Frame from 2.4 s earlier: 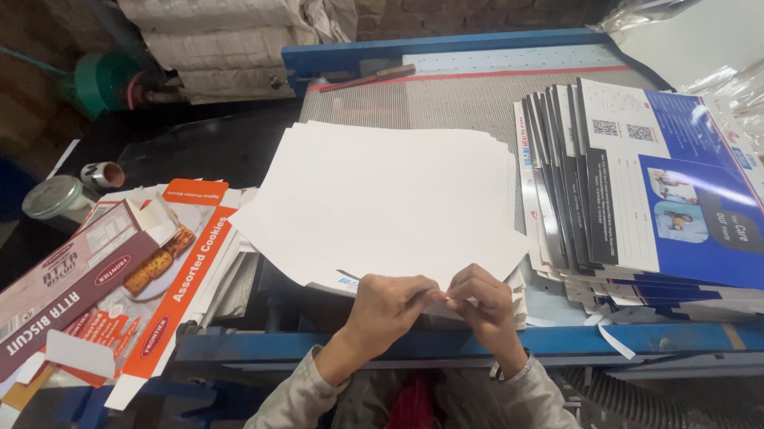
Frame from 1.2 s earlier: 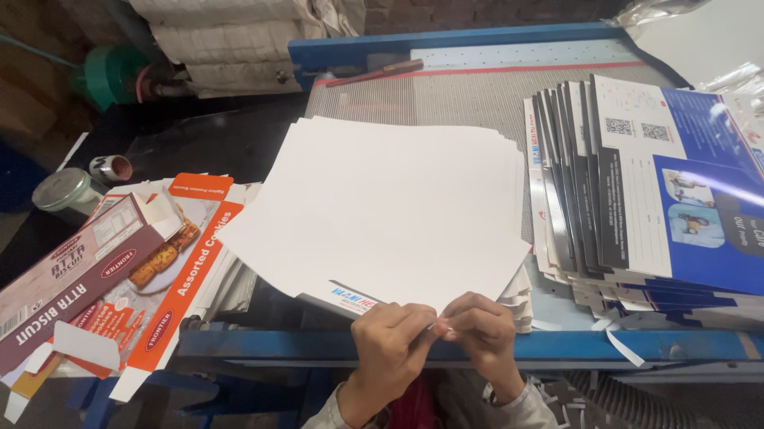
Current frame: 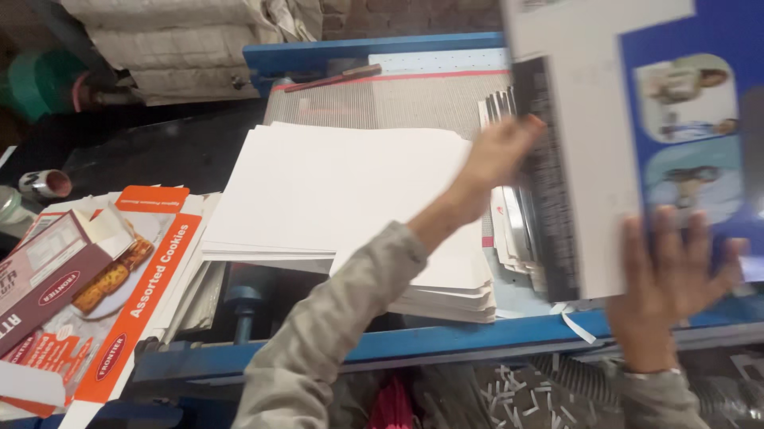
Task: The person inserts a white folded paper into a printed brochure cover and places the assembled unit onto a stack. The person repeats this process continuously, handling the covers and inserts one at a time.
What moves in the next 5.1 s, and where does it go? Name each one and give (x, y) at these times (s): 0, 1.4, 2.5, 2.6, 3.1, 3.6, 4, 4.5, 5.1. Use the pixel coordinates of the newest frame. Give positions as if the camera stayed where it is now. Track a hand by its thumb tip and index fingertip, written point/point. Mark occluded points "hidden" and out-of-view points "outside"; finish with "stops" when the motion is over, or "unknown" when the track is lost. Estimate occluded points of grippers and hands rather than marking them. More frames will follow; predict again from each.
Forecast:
printed brochure cover with white inside: (645, 137) (636, 181) stops
printed brochure cover with white inside: (346, 193) (361, 191) (360, 189) (361, 188) (363, 188) (361, 191) (357, 187) (361, 180) (365, 170)
left hand: (538, 120)/(542, 131) (446, 311)/(429, 269) (423, 289)/(433, 277) (425, 285)/(433, 276) (425, 286)/(431, 275) (432, 279)/(431, 277) (432, 272)/(429, 268) (429, 253)/(417, 233) (398, 216)/(386, 190)
right hand: (612, 250)/(629, 218) (483, 268)/(481, 260) (441, 278)/(437, 266) (442, 276)/(437, 261) (435, 272)/(435, 264) (453, 270)/(460, 263) (529, 316)/(538, 301) (468, 254)/(470, 250) (464, 247)/(468, 239)

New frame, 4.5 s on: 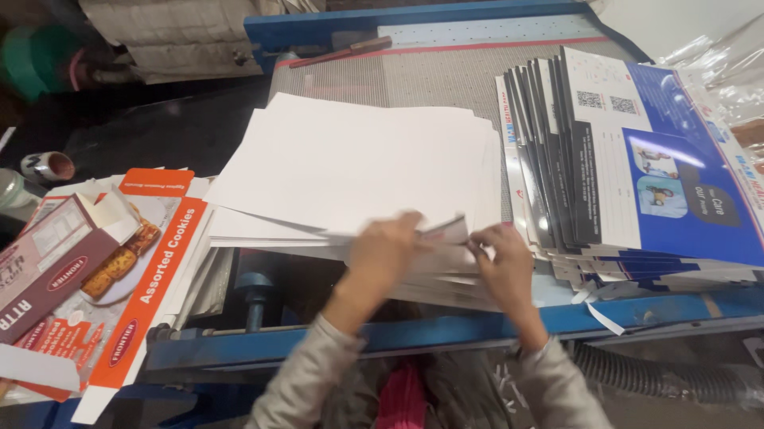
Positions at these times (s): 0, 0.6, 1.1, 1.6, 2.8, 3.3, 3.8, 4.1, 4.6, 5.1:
printed brochure cover with white inside: (356, 169) (358, 153) (350, 150) (350, 153) (347, 212) (355, 225) (342, 220) (327, 220) (346, 224) (538, 93)
left hand: (430, 244)/(417, 223) (396, 205)/(382, 178) (393, 210)/(383, 180) (435, 217)/(433, 188) (446, 286)/(439, 280) (446, 299)/(429, 300) (433, 305)/(430, 302) (429, 308)/(414, 311) (405, 308)/(393, 300) (266, 169)/(268, 164)
right hand: (470, 243)/(473, 238) (466, 235)/(469, 226) (388, 225)/(394, 184) (437, 210)/(444, 193) (439, 286)/(456, 280) (439, 291)/(443, 294) (444, 302)/(445, 301) (439, 309)/(439, 311) (464, 293)/(457, 293) outside

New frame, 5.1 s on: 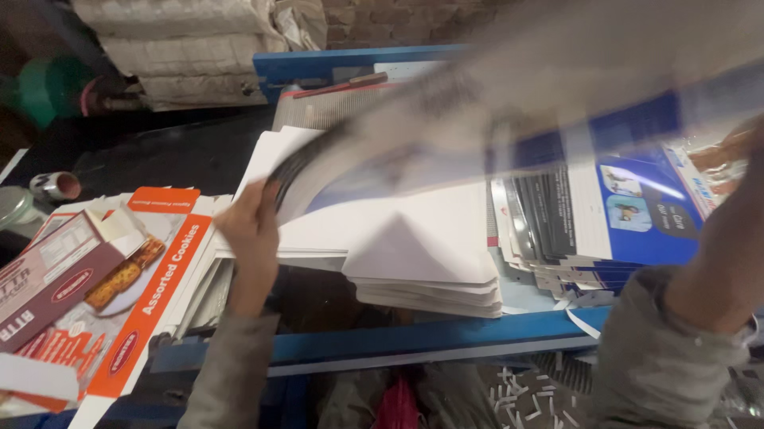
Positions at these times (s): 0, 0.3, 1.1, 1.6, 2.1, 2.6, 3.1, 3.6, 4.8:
printed brochure cover with white inside: (501, 113) (627, 120) (627, 176) (620, 177) stops
printed brochure cover with white inside: (370, 220) (370, 220) (370, 220) (370, 220) (370, 220) (370, 220) (345, 203) (349, 202) (341, 180)
white paper strip: (583, 323) (583, 323) (583, 323) (573, 354) hidden hidden hidden hidden hidden
left hand: (277, 180)/(278, 176) (464, 132)/(472, 135) (352, 254)/(355, 251) (373, 269)/(364, 250) (382, 286)/(373, 268) (389, 293)/(369, 258) (403, 297)/(379, 260) (472, 300)/(446, 268) (437, 273)/(433, 268)
right hand: (710, 172)/(727, 155) (537, 277)/(527, 234) (629, 266)/(608, 231) (592, 332)/(591, 327) (557, 305)/(578, 299) (598, 325)/(589, 299) (465, 297)/(463, 254) (482, 283)/(472, 264) (436, 260)/(435, 258)

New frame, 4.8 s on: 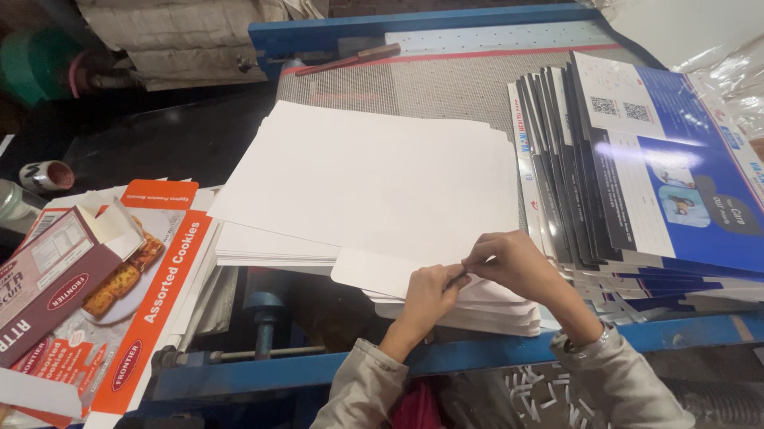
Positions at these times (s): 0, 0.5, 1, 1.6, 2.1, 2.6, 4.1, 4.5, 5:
printed brochure cover with white inside: (372, 188) (377, 187) (376, 191) (368, 191) (358, 195) (368, 199) (362, 190) (371, 176) (366, 184)
white tape backing strip: hidden hidden hidden (559, 314) (619, 366) hidden hidden hidden hidden
left hand: (470, 277)/(464, 272) (470, 278)/(467, 271) (467, 278)/(464, 271) (464, 270)/(459, 266) (457, 269)/(455, 264) (477, 284)/(473, 277) (396, 234)/(398, 214) (430, 221)/(421, 192) (410, 222)/(407, 199)
right hand: (470, 266)/(469, 263) (469, 268)/(466, 263) (465, 273)/(467, 268) (560, 326)/(572, 304) (652, 381)/(650, 356) (502, 300)/(505, 281) (394, 258)/(392, 208) (456, 205)/(449, 164) (481, 210)/(472, 180)

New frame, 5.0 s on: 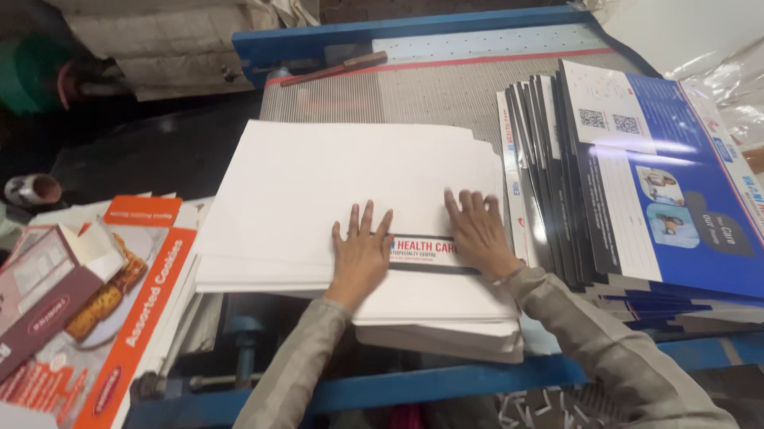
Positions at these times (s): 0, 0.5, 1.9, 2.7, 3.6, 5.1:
printed brochure cover with white inside: (346, 197) (362, 208) (646, 133) (658, 183) stops
printed brochure cover with white inside: hidden hidden (331, 231) (353, 222) (341, 236) (339, 225)
left hand: (390, 237)/(388, 213) (449, 318)/(441, 277) (461, 39)/(452, 64) (424, 315)/(403, 259) (453, 275)/(454, 265) (441, 286)/(442, 271)
right hand: (463, 225)/(455, 194) (458, 335)/(459, 312) (618, 283)/(623, 265) (562, 293)/(561, 243) (478, 270)/(475, 261) (441, 283)/(448, 278)

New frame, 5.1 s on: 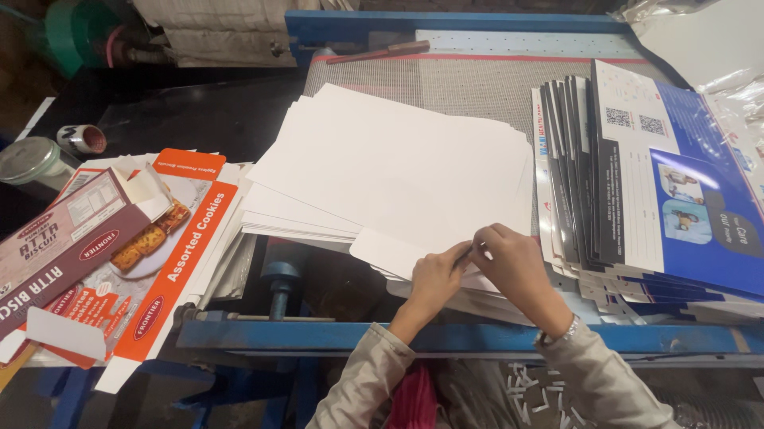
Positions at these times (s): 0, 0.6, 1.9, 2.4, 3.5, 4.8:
printed brochure cover with white inside: (394, 176) (400, 175) (391, 167) (392, 161) (403, 150) (420, 200)
left hand: (469, 256)/(471, 243) (487, 255)/(488, 250) (418, 212)/(398, 193) (431, 224)/(431, 198) (449, 230)/(458, 227) (493, 320)/(489, 297)
right hand: (472, 250)/(479, 245) (564, 314)/(563, 290) (517, 234)/(517, 232) (482, 233)/(474, 217) (439, 213)/(447, 168) (486, 304)/(493, 298)

